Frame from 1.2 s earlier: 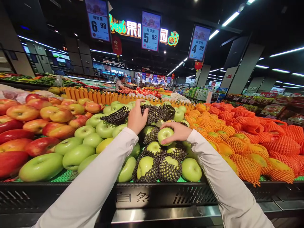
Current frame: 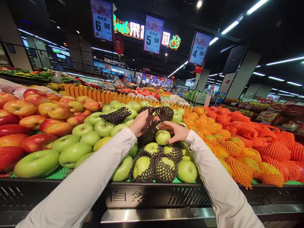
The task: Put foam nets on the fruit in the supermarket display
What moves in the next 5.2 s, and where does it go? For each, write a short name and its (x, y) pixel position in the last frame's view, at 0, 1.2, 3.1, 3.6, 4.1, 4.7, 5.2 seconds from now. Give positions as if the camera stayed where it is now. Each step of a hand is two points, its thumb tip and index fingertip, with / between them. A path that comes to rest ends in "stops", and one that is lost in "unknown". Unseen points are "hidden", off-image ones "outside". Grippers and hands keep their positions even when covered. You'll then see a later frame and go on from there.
green apple: (162, 137) (164, 136) (169, 120) (169, 120) (165, 124) (182, 113) (189, 115)
black foam net: hidden (164, 134) (159, 119) (168, 119) (162, 125) (181, 111) (188, 114)
right hand: (166, 144)/(159, 129) (172, 131)/(172, 129) (170, 113)/(168, 115) (172, 113)/(172, 114) unknown

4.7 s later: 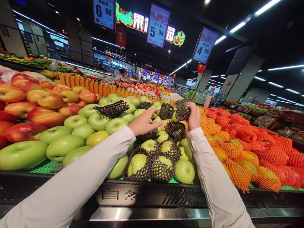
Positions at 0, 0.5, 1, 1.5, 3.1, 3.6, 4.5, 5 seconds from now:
green apple: (183, 111) (190, 114) (188, 116) (187, 120) stops
black foam net: (182, 110) (189, 113) (188, 116) (187, 120) stops
green apple in black net: (176, 130) (176, 130) (176, 130) (173, 129) (204, 128) stops
green apple: hidden hidden hidden hidden (179, 127) (178, 124) (174, 119) (161, 133)
black foam net: (112, 109) (112, 109) (112, 109) (112, 109) (112, 109) (112, 109) (153, 110) (151, 109)
left hand: (164, 124)/(161, 112) (160, 121)/(158, 113) (156, 118)/(155, 114) (157, 121)/(155, 119) (142, 141)/(156, 126) (147, 139)/(156, 123) (153, 117)/(157, 101) (151, 117)/(155, 101)
right hand: (190, 103)/(189, 107) (186, 117)/(192, 110) (185, 112)/(188, 110) (169, 137)/(173, 126) (172, 135)/(178, 130) unknown

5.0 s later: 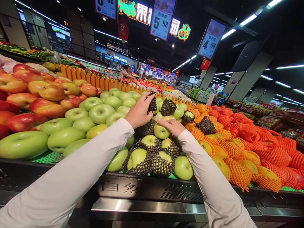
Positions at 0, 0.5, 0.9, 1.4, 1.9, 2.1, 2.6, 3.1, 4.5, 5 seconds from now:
green apple: (162, 129) (165, 125) (162, 130) (162, 130) (162, 130) (162, 130) (162, 130) (162, 130) (165, 118) (163, 119)
black foam net: (152, 104) (152, 104) (155, 105) (167, 119) (168, 117) (168, 113) (164, 111) (164, 128) (165, 117) (163, 119)
left hand: (152, 112)/(156, 95) (151, 111)/(156, 95) (155, 106)/(153, 101) (163, 112)/(157, 114) (166, 114)/(165, 114) (161, 104)/(161, 107) (163, 106)/(161, 108) (158, 124)/(161, 124) (168, 119)/(163, 111) (164, 116)/(158, 107)
right hand: (157, 121)/(166, 130) (161, 121)/(166, 121) (163, 117)/(162, 120) unknown

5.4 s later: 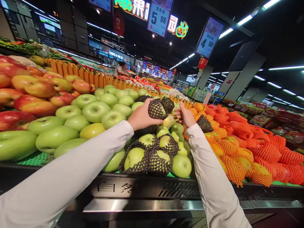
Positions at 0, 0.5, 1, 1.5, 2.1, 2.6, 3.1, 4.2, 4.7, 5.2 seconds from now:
green apple in black net: (204, 124) (204, 124) (204, 124) (204, 124) (204, 124) (204, 124) (201, 121) (184, 117) (188, 113) (187, 118)
green apple: (157, 110) (150, 103) (145, 99) (162, 113) (177, 123) (178, 126) (178, 126) (178, 126) (178, 126) hidden
black foam net: (157, 110) (150, 102) (144, 98) (162, 112) (177, 123) (178, 126) (178, 126) (178, 126) (178, 126) hidden
green apple: (177, 129) (175, 128) (159, 125) (160, 130) stops
black foam net: (142, 99) (142, 99) (142, 99) (142, 99) (142, 99) (142, 99) (142, 99) (142, 99) (149, 90) (166, 113)
left hand: (163, 122)/(156, 101) (157, 113)/(145, 96) (154, 107)/(139, 92) (164, 126)/(163, 99) (162, 118)/(159, 98) (162, 118)/(159, 99) (162, 117)/(158, 100) (161, 118)/(159, 117) (154, 100)/(151, 102) (162, 112)/(157, 112)

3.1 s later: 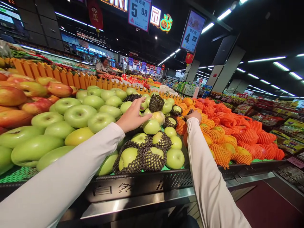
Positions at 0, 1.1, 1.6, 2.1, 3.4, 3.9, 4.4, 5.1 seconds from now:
green apple in black net: (190, 115) (174, 112) (178, 108) (177, 113) stops
green apple: (151, 127) (151, 127) (151, 127) (151, 127) (151, 127) (151, 127) (152, 127) (153, 114)
black foam net: (132, 98) (132, 98) (136, 89) (155, 110) (153, 123) (156, 123) (153, 126) (154, 114)
left hand: (152, 114)/(147, 98) (152, 116)/(149, 115) (143, 98)/(141, 101) (152, 109)/(147, 110) (150, 118)/(148, 113) (152, 120)/(152, 120) (153, 118)/(151, 119) (158, 125)/(153, 100)
right hand: (184, 116)/(193, 112) (168, 115)/(174, 108) (172, 107)/(175, 102) (157, 107)/(156, 108) (156, 118)/(154, 115) (158, 117)/(157, 118) (152, 129)/(150, 124) (154, 109)/(152, 107)

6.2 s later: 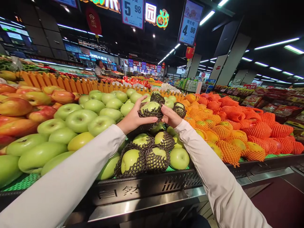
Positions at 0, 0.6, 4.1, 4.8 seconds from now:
bunch of black foam nets: hidden hidden (128, 85) (123, 107)
left hand: (157, 119)/(149, 96) (147, 119)/(149, 103) (136, 101)/(133, 98) (159, 126)/(158, 121)
right hand: (158, 105)/(150, 106) (173, 100)/(177, 100) (175, 101)/(176, 101) (176, 135)/(179, 126)

